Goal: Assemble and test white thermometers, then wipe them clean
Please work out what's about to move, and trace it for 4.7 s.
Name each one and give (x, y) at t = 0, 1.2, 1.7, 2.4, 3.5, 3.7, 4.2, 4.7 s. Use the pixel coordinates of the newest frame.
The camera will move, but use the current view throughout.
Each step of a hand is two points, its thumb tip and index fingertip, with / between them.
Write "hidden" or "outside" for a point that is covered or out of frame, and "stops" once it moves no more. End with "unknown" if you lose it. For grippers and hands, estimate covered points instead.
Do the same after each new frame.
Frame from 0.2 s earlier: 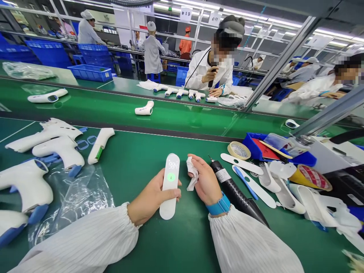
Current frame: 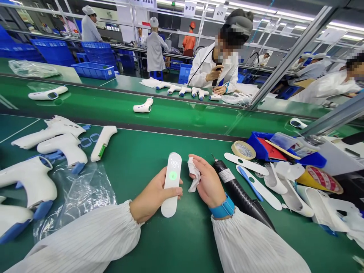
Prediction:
white wiping cloth: (194, 174) (185, 187) stops
left hand: (184, 189)/(180, 178) (182, 185)/(180, 169) (184, 187)/(180, 168) (184, 184)/(179, 168) (183, 183)/(180, 165) stops
right hand: (193, 159)/(190, 156) (174, 177)/(179, 176) (176, 178)/(179, 176) (176, 177)/(180, 177) stops

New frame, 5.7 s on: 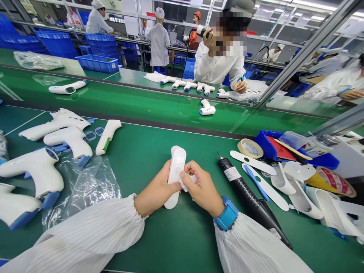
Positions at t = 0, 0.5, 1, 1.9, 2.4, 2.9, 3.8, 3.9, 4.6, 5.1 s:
white infrared thermometer: (175, 176) (173, 180) (175, 182) (177, 186) (177, 187) (178, 182) (187, 216) (187, 215) (175, 174) (174, 172)
white wiping cloth: (188, 181) (189, 182) (192, 179) (195, 183) (195, 184) (194, 184) (192, 169) (192, 169) (200, 170) (195, 172)
left hand: (187, 183)/(185, 166) (181, 165)/(182, 171) (177, 161)/(185, 177) (186, 171)/(188, 177) (185, 170)/(189, 175) (177, 164)/(188, 179) (198, 198)/(201, 211) (196, 194)/(200, 211) (172, 156)/(184, 164) (170, 154)/(181, 162)
right hand: (183, 172)/(185, 177) (187, 166)/(186, 173) (190, 163)/(186, 159) (187, 163)/(180, 160) (188, 163)/(180, 160) (187, 163)/(180, 160) (192, 158)/(187, 154) (192, 158)/(187, 155) (202, 154)/(196, 151) (187, 166)/(188, 163)

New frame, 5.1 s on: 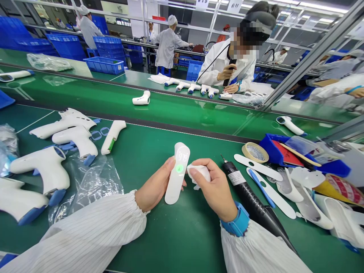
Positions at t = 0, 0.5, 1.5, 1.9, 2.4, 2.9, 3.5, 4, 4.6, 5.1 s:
white infrared thermometer: (177, 174) (175, 175) (175, 179) (174, 176) (175, 176) (175, 179) (177, 182) (193, 211) (193, 210) (185, 187)
white wiping cloth: (199, 174) (185, 173) (190, 175) (207, 170) (196, 177) (184, 173) (207, 170) (200, 165) (201, 164) (204, 168)
left hand: (174, 156)/(185, 164) (177, 159)/(186, 167) (176, 157)/(186, 175) (172, 153)/(185, 171) (172, 154)/(184, 173) (177, 159)/(185, 174) (181, 164)/(188, 175) (210, 223)/(208, 210) (208, 234)/(206, 208) (200, 202)/(196, 173)
right hand: (191, 168)/(192, 166) (188, 177)/(178, 178) (191, 177)/(186, 176) (202, 162)/(202, 163) (189, 174)/(186, 173) (187, 177)/(180, 177) (203, 162)/(201, 164) (193, 158)/(194, 160) (195, 157)/(194, 159) (198, 158)/(197, 159)

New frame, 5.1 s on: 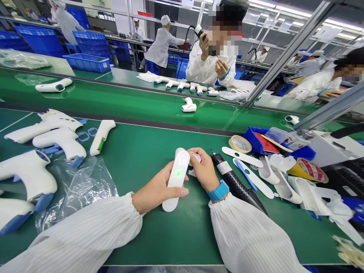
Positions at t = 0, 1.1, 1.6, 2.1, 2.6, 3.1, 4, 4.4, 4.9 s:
white infrared thermometer: (176, 180) (172, 177) (171, 174) (173, 174) (172, 176) (176, 184) (181, 199) (172, 175) (171, 173)
white wiping cloth: (194, 162) (193, 163) (186, 171) (187, 172) (189, 173) (197, 167) (194, 159) (200, 161) (189, 167)
left hand: (190, 191)/(187, 166) (186, 183)/(182, 171) (185, 181)/(182, 161) (189, 182)/(184, 163) (186, 184)/(182, 166) (187, 177)/(187, 180) (195, 217)/(193, 199) (187, 185)/(181, 172) (185, 181)/(182, 164)
right hand: (188, 152)/(187, 153) (188, 154)/(187, 155) (179, 167)/(179, 165) (180, 171)/(184, 169) (182, 169)/(187, 166) (192, 154)/(194, 154) (188, 153)/(191, 153) (197, 150)/(199, 149) (184, 162)/(184, 161)

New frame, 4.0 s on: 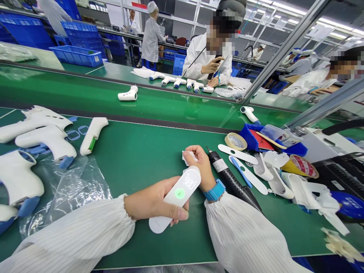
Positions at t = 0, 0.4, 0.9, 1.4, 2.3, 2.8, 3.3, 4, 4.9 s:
white infrared thermometer: (176, 199) (167, 175) (166, 172) (167, 174) (168, 171) (168, 171) (167, 173) (168, 173) (167, 177)
white wiping cloth: (189, 158) (196, 159) (185, 166) (183, 172) (183, 168) (183, 172) (183, 169) (182, 169) (190, 168)
left hand: (191, 218)/(188, 199) (182, 185)/(177, 172) (181, 180)/(177, 163) (181, 185)/(180, 162) (181, 186)/(180, 159) (181, 184)/(180, 159) (181, 184)/(180, 161) (182, 184)/(180, 161) (181, 184)/(176, 173)
right hand: (184, 151)/(187, 151) (193, 149)/(195, 147) (179, 161)/(179, 160) (175, 168)/(180, 167) (175, 166)/(180, 162) (176, 170)/(182, 163) (175, 166)/(183, 162) (175, 167)/(182, 164) (187, 155)/(192, 153)

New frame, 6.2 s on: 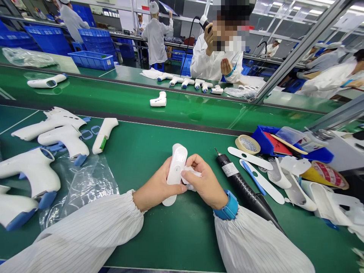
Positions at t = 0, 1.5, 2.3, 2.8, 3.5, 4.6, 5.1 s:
left hand: (187, 187)/(186, 163) (188, 186)/(186, 162) (189, 186)/(187, 160) (188, 186)/(186, 159) (188, 186)/(186, 160) (188, 186)/(186, 161) (188, 182)/(183, 156)

